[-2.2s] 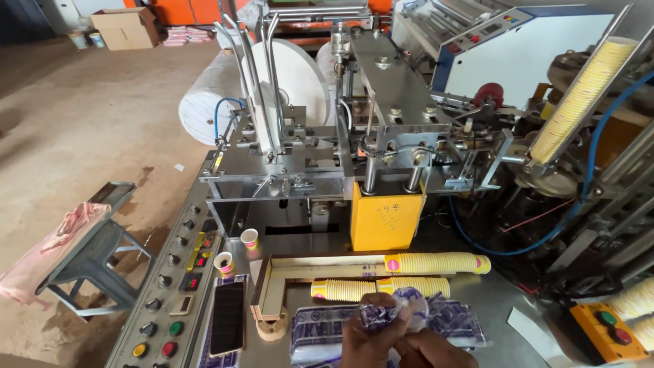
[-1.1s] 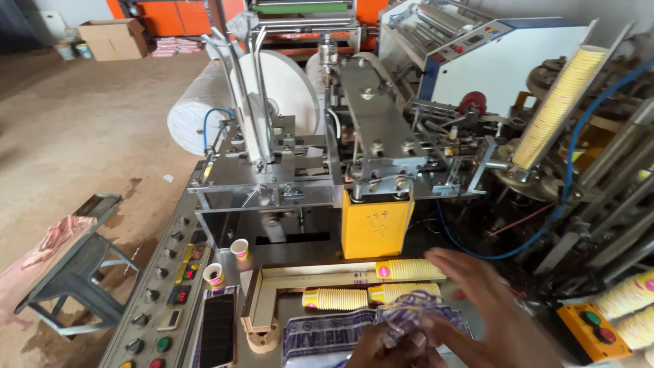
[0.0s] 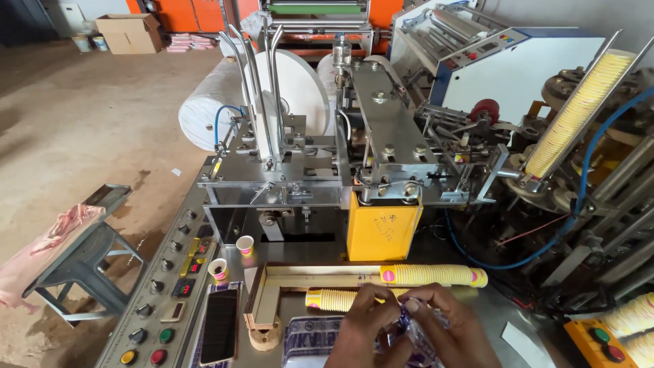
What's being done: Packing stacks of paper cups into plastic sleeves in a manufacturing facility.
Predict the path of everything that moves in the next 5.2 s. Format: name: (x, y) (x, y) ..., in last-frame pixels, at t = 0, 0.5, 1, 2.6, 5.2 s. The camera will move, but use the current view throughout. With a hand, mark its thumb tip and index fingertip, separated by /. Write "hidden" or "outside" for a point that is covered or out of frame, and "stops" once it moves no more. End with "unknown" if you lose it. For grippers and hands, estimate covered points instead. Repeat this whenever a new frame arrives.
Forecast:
cup stack in purple-printed sleeve: (407, 335) (405, 335) (393, 342) outside hidden
stack of yellow paper cups: (433, 275) (433, 275) (433, 275) (412, 275) (315, 262)
long stack of yellow paper cups: (577, 116) (577, 116) (577, 116) hidden (561, 81)
left hand: (412, 342)/(397, 330) (396, 328)/(398, 305) (383, 328)/(387, 328) outside unknown
right hand: (411, 307)/(404, 305) (412, 319)/(412, 286) (404, 330)/(408, 319) (463, 275)/(464, 267) (510, 136)/(525, 108)

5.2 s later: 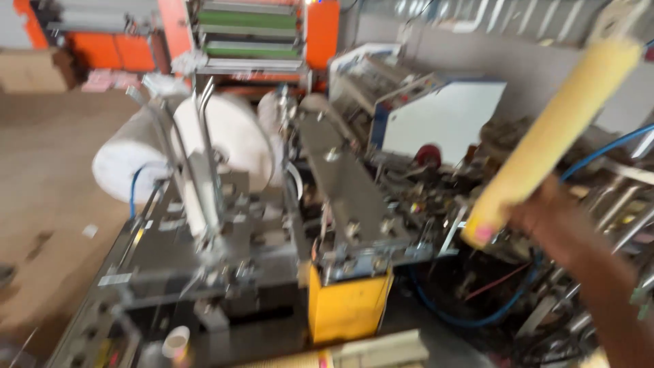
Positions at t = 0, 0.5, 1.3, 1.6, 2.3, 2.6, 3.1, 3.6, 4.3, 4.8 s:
long stack of yellow paper cups: (552, 143) (407, 320) (375, 339) (392, 335) (416, 336) stops
right hand: (505, 204)/(515, 171) (368, 334)/(393, 328) (409, 347)/(406, 321) (366, 358)/(363, 328) outside/(430, 358) outside outside/(450, 365) outside (455, 362)/outside (457, 364)/outside

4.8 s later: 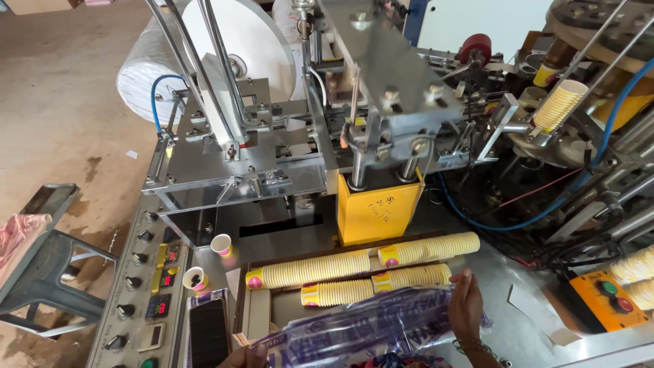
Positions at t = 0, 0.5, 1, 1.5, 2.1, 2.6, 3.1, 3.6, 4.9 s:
stack of yellow paper cups: (308, 270) (308, 270) (308, 270) (308, 270) (308, 270) (308, 270) (307, 268) (330, 292) (390, 356)
clear purple-printed plastic sleeve: (358, 327) (361, 336) (395, 328) (397, 326) (401, 325) (405, 321) (380, 321) (355, 317) (338, 310)
right hand: (467, 270)/(452, 282) (436, 273)/(444, 263) (372, 319)/(362, 312) (380, 309)/(376, 308) (371, 322)/(374, 307) (379, 323)/(384, 327) (366, 273)/(372, 269) (369, 305)/(372, 286) (388, 344)/(363, 298)

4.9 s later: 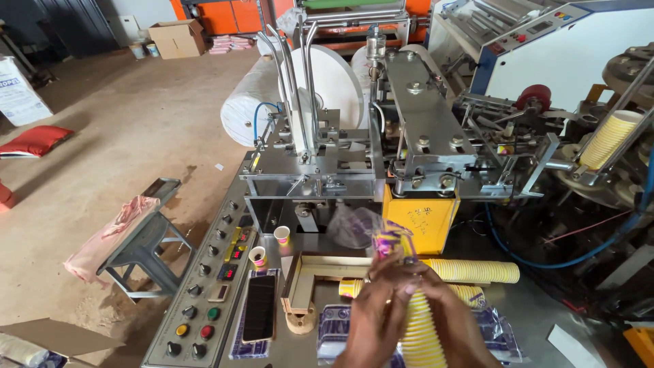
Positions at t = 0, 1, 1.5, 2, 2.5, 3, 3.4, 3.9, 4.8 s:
stack of yellow paper cups: (411, 307) (368, 334) (354, 343) (380, 343) (417, 344) (407, 346) (403, 338) (420, 366) (410, 362)
clear purple-printed plastic sleeve: (376, 237) (362, 311) (357, 340) (388, 337) (430, 333) (426, 341) (410, 343) (422, 355) (414, 356)

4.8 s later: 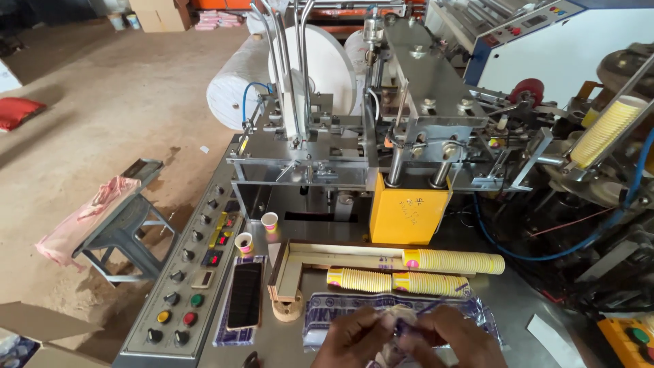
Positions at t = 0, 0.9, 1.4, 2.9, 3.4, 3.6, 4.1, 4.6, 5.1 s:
stack of yellow paper cups: (396, 337) outside hidden hidden hidden hidden hidden hidden hidden
long stack of yellow paper cups: (454, 262) (454, 262) (454, 262) (329, 244) (329, 244) (326, 245) (328, 240) stops
short stack of yellow paper cups: (360, 280) (360, 280) (360, 280) (404, 251) (393, 247) (390, 249) (390, 242) (394, 245) (398, 245)
short stack of yellow paper cups: (430, 284) (430, 284) (430, 284) (466, 259) (441, 246) (441, 246) (441, 246) (448, 242) (453, 239)
clear purple-printed plastic sleeve: (399, 333) outside hidden hidden hidden hidden hidden hidden hidden
left hand: (388, 323)/(388, 338) outside/(187, 363) outside/(175, 366) (390, 270)/(388, 252) (350, 262)/(352, 260) (361, 247)/(360, 241) (363, 245)/(362, 239) stops
right hand: (405, 335)/(417, 325) (456, 301)/(457, 295) (502, 265)/(518, 259) (497, 267)/(497, 257) (405, 254)/(406, 242) (373, 258)/(373, 235) (373, 253)/(376, 227) (381, 257)/(382, 235) (389, 256)/(390, 235)

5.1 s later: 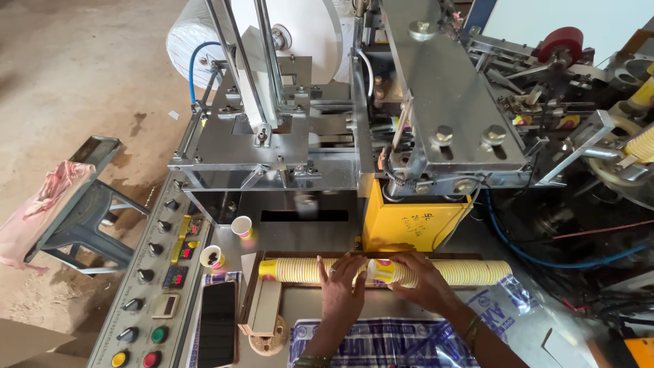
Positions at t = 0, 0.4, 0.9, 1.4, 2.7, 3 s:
single yellow and pink paper cup: (366, 271) (361, 272) (296, 253) (350, 275) (437, 275) (493, 265)
left hand: (363, 273)/(363, 261) (373, 283)/(364, 256) (301, 265)/(293, 245) (353, 294)/(340, 266) (388, 327)/(370, 294) (370, 319)/(362, 303)
right hand: (393, 289)/(394, 259) (391, 291)/(394, 260) (381, 288)/(383, 257) (371, 289)/(371, 263) (443, 291)/(443, 277) (502, 269)/(504, 262)

